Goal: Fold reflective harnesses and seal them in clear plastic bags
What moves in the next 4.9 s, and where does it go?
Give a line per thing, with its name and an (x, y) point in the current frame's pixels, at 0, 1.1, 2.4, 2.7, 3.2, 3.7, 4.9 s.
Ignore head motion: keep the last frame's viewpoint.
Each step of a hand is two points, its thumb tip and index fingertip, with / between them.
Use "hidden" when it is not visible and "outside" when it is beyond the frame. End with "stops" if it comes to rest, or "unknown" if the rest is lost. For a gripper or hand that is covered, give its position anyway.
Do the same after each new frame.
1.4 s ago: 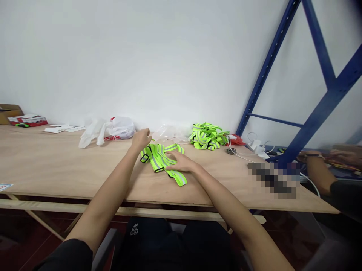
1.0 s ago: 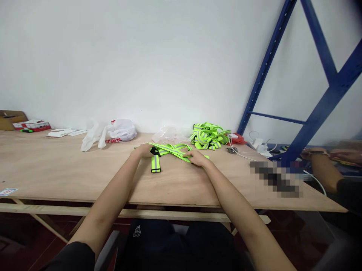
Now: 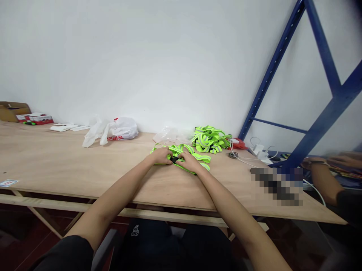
left hand: (171, 163)/(172, 159) (171, 160)/(173, 155) (166, 157)/(169, 152) (166, 147)/(165, 142) (139, 124)/(142, 125) (137, 127)/(141, 131) (174, 157)/(171, 148)

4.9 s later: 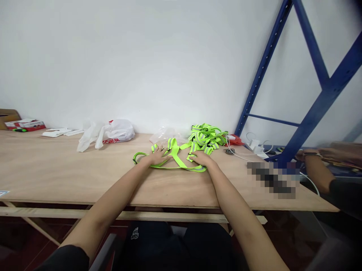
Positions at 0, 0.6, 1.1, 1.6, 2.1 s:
left hand: (171, 157)/(168, 148) (141, 145)/(140, 147) (146, 147)/(144, 148) (156, 158)/(157, 152) (154, 159)/(153, 156)

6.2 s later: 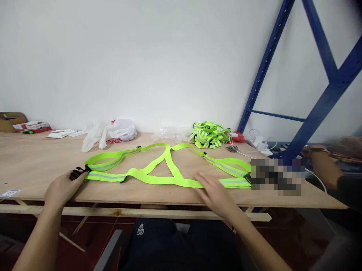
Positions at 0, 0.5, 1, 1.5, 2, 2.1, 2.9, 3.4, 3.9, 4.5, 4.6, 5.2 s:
neon green reflective harness with black buckle: (167, 164) (169, 164) (173, 166) stops
left hand: (89, 171)/(81, 176) (84, 166)/(76, 175) (156, 173)/(146, 180) (159, 185)/(159, 178) (160, 188)/(167, 178) (160, 188)/(166, 178) (157, 186)/(160, 178) (148, 171)/(156, 164) (150, 164)/(154, 165) (144, 155)/(138, 159) (142, 155)/(137, 159) (153, 148)/(152, 147)
right hand: (199, 186)/(194, 175) (195, 192)/(191, 184) (190, 196)/(186, 190) (190, 196)/(186, 190) (190, 196)/(186, 190) (190, 195)/(186, 189) (176, 197)/(172, 187) (163, 206)/(158, 187) stops

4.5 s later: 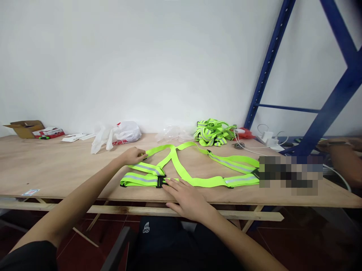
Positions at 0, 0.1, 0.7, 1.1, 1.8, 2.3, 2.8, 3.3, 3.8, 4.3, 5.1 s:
left hand: (147, 155)/(142, 160) (145, 156)/(141, 160) (156, 148)/(155, 147) (163, 174)/(167, 165) (174, 193)/(178, 181) (174, 190)/(177, 181) (173, 192)/(178, 177) (158, 190)/(159, 180) (165, 187)/(169, 176) (170, 184)/(172, 174) (175, 184)/(176, 173)
right hand: (167, 204)/(162, 187) (167, 204)/(162, 186) (167, 204)/(162, 187) (238, 164)/(242, 156) (263, 171)/(273, 178) (263, 168)/(267, 167) (194, 187)/(194, 183) (207, 186)/(205, 178) (200, 186)/(195, 176) (199, 184)/(195, 177) (205, 185)/(199, 175)

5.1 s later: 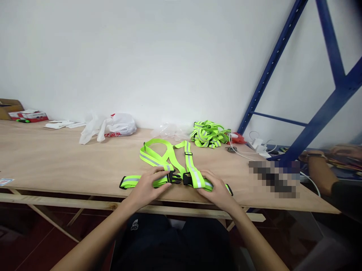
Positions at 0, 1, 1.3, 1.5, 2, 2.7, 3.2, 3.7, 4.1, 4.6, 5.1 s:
left hand: (170, 183)/(171, 172) (171, 186)/(173, 177) (173, 191)/(174, 179) (174, 193)/(176, 177) (127, 190)/(130, 173) (140, 175)/(140, 163) (129, 183)/(132, 173) (134, 185)/(137, 170) (176, 195)/(182, 188) (183, 196)/(180, 193) (179, 193)/(183, 188)
right hand: (199, 186)/(194, 175) (194, 189)/(189, 179) (191, 191)/(186, 181) (187, 193)/(183, 182) (227, 204)/(218, 183) (222, 179)/(220, 168) (232, 191)/(226, 185) (228, 196)/(222, 188) (194, 155)/(190, 153) (189, 154)/(192, 155) (191, 142)/(190, 142)

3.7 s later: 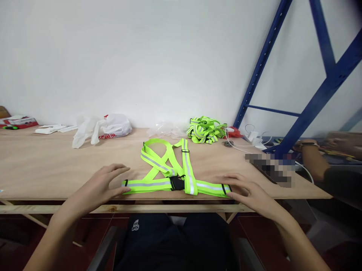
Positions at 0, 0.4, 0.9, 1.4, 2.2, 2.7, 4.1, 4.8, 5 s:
left hand: (132, 185)/(134, 170) (175, 192)/(180, 185) (181, 193)/(179, 190) (178, 190)/(182, 184) (178, 197)/(184, 192) (180, 199)/(186, 192) (165, 171)/(174, 164) (156, 145)/(155, 139) (155, 147)/(155, 141)
right hand: (226, 190)/(220, 182) (191, 152)/(187, 150) (186, 150)/(189, 151) (188, 138)/(186, 138) (187, 141)/(185, 139) (185, 148)/(185, 147) (217, 185)/(211, 182) (183, 199)/(174, 186) (183, 199)/(174, 185)

